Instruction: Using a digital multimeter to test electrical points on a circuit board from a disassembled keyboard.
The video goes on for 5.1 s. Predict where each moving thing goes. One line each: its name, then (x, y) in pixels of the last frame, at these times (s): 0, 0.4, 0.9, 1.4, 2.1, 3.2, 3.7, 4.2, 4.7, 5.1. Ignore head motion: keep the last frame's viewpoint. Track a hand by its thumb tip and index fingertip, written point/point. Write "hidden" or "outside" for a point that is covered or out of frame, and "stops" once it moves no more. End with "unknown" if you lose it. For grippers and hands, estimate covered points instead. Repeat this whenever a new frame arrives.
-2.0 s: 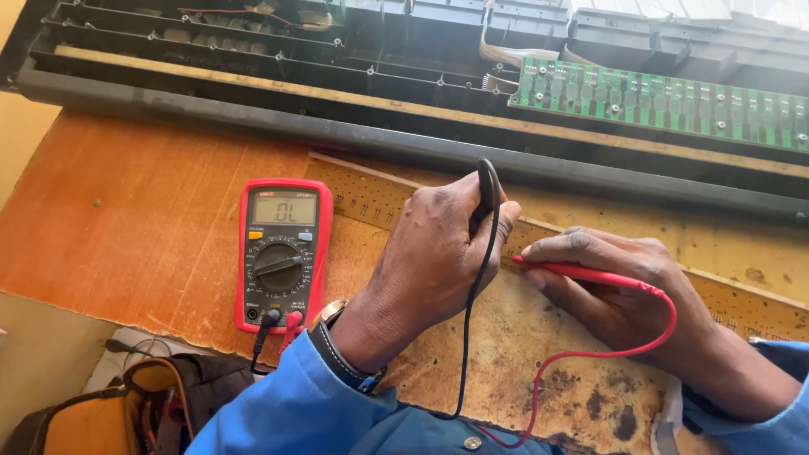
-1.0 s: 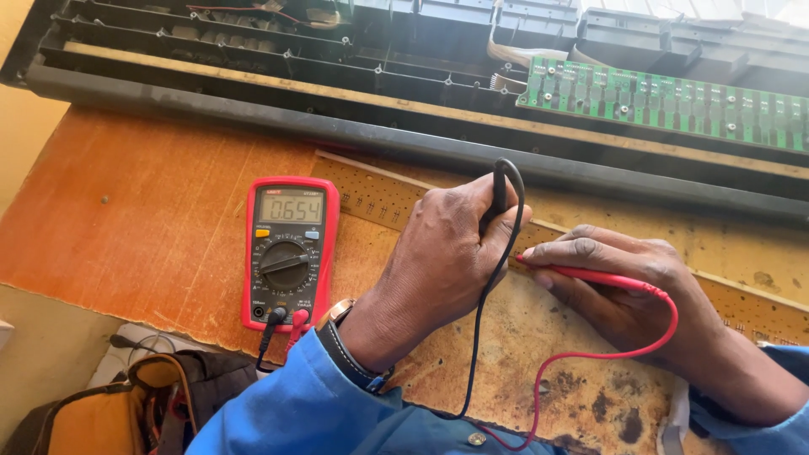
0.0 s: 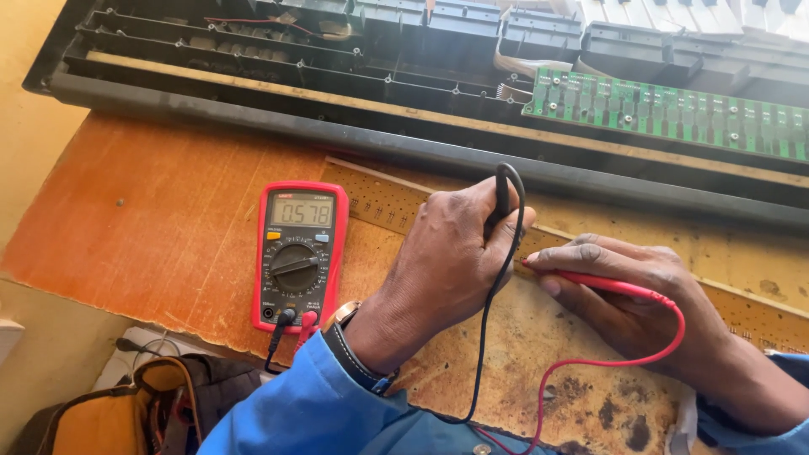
black test probe: (501, 198) (500, 198) (506, 200) (508, 200) (453, 175) (502, 261) (493, 253) (483, 171) (495, 183) (493, 182)
red test probe: (597, 282) (596, 284) (598, 284) (599, 287) (630, 256) (593, 342) (589, 336) (592, 235) (612, 271) (612, 271)
red digital multimeter: (300, 258) (300, 258) (300, 258) (300, 258) (257, 250) (283, 208) stops
left hand: (526, 211)/(510, 229) (524, 213)/(506, 230) (524, 213)/(503, 234) (525, 214)/(498, 238) (497, 192)/(484, 215) (527, 266)/(519, 268) (521, 261)/(515, 267) (517, 186)/(512, 197) (528, 202)/(517, 212) (527, 203)/(514, 211)
right hand: (548, 286)/(531, 265) (549, 291)/(528, 266) (549, 291)/(528, 266) (547, 291)/(527, 269) (573, 267)/(553, 252) (534, 310)/(519, 283) (537, 312)/(529, 289) (540, 227)/(536, 227) (551, 260)/(551, 255) (551, 259)/(550, 254)

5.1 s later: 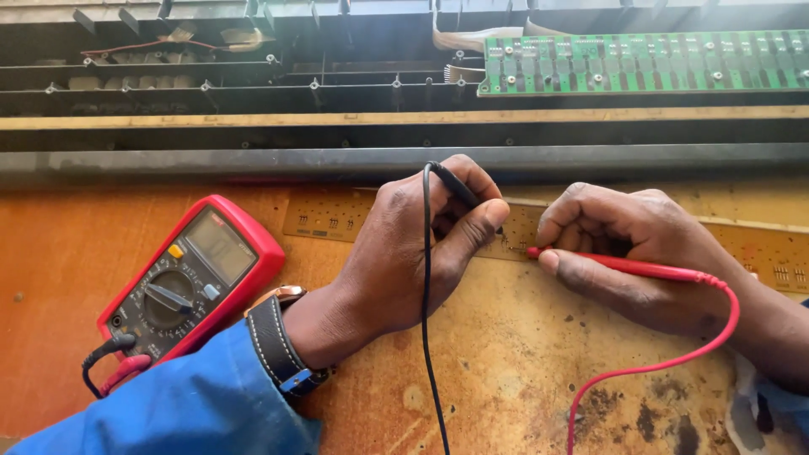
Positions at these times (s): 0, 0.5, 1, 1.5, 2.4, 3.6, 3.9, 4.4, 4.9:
black test probe: (458, 188) (460, 189) (459, 189) (460, 191) (464, 194) (485, 221) (482, 219) (483, 219) (469, 199)
red test probe: (619, 264) (618, 268) (618, 269) (613, 269) (663, 261) (651, 276) (650, 280) (648, 284) (644, 286)
long brown circuit board: (528, 233) (528, 233) (528, 233) (528, 233) (553, 226) (533, 236) stops
left hand: (504, 206)/(491, 219) (505, 211)/(494, 224) (507, 212)/(493, 222) (505, 210)/(490, 224) (514, 216)/(497, 229) (525, 238)/(526, 241) (525, 237)/(527, 236) (522, 236)/(530, 237) (517, 219)/(502, 222)
right hand: (545, 261)/(542, 255) (541, 267)/(540, 257) (541, 267)/(540, 257) (545, 270)/(539, 247) (623, 237)/(579, 239) (568, 269)/(576, 263) (564, 274)/(577, 269) (563, 276)/(580, 274) (559, 275)/(572, 268)

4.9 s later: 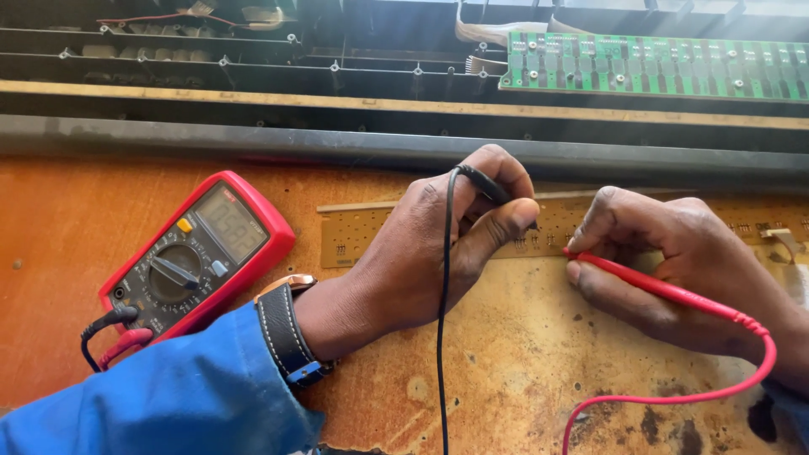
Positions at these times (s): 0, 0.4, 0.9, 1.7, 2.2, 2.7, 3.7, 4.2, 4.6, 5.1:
red test probe: (657, 287) (649, 285) (650, 285) (648, 286) (643, 285) (643, 286) (638, 282) (640, 280) (635, 279) (631, 278)
right hand: (571, 273)/(585, 266) (564, 273)/(574, 264) (565, 274)/(577, 268) (564, 275)/(573, 264) (565, 275)/(571, 264) (566, 275)/(567, 264) (564, 275)/(561, 262) (555, 271)/(557, 258) (551, 272)/(552, 257) (551, 270)/(550, 261)

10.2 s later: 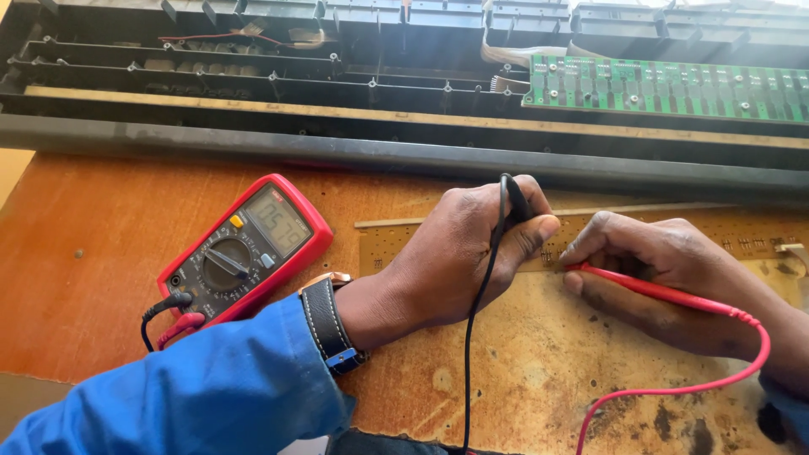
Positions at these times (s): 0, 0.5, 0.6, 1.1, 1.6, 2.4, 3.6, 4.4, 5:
black test probe: (518, 200) (514, 199) (514, 199) (517, 198) (519, 199) (503, 191) (515, 206) (522, 206) (523, 210)
red test probe: (655, 291) (651, 294) (652, 293) (652, 293) (653, 294) (663, 296) (666, 302) stops
long brown circuit board: (573, 236) (573, 236) (573, 236) (573, 236) (573, 236) (567, 240) (572, 260) stops
left hand: (554, 223)/(537, 236) (551, 218)/(533, 236) (553, 221)/(534, 236) (554, 221)/(537, 237) (555, 224)/(535, 237) (543, 202)/(523, 226) (554, 235)/(539, 246) (557, 240)/(542, 249) (557, 241)/(538, 248)
right hand: (571, 285)/(574, 275) (570, 288)/(573, 273) (569, 289)/(573, 273) (569, 288)/(573, 273) (570, 287)/(573, 273) (589, 272)/(589, 248) (575, 303)/(588, 301) stops

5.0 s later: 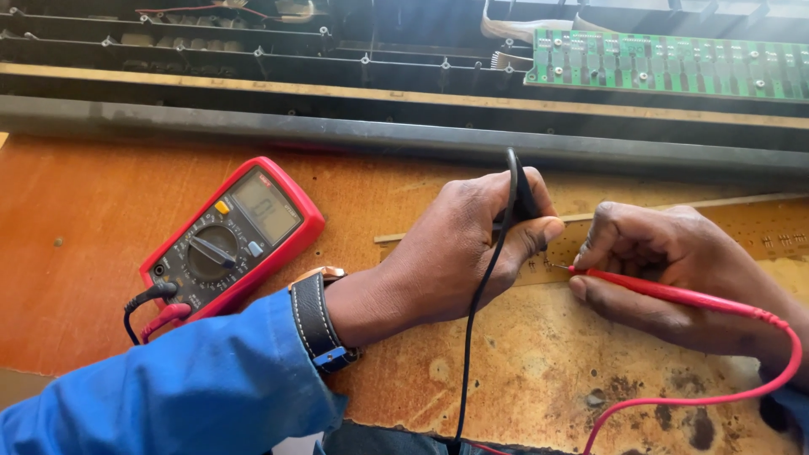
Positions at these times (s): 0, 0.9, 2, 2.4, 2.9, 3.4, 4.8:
red test probe: (667, 292) (667, 294) (663, 294) (660, 293) (670, 309) (650, 306) (645, 302)
left hand: (559, 226)/(539, 233) (562, 227)/(542, 233) (551, 222)/(536, 236) (560, 224)/(540, 231) (560, 224)/(541, 233) (545, 220)/(530, 231) (543, 214)/(526, 227)
right hand: (572, 291)/(593, 290) (571, 293)/(592, 291) (568, 294)/(588, 291) (567, 291)/(594, 291) (566, 297)/(589, 295) (556, 297)/(576, 292) (555, 297)/(572, 289)

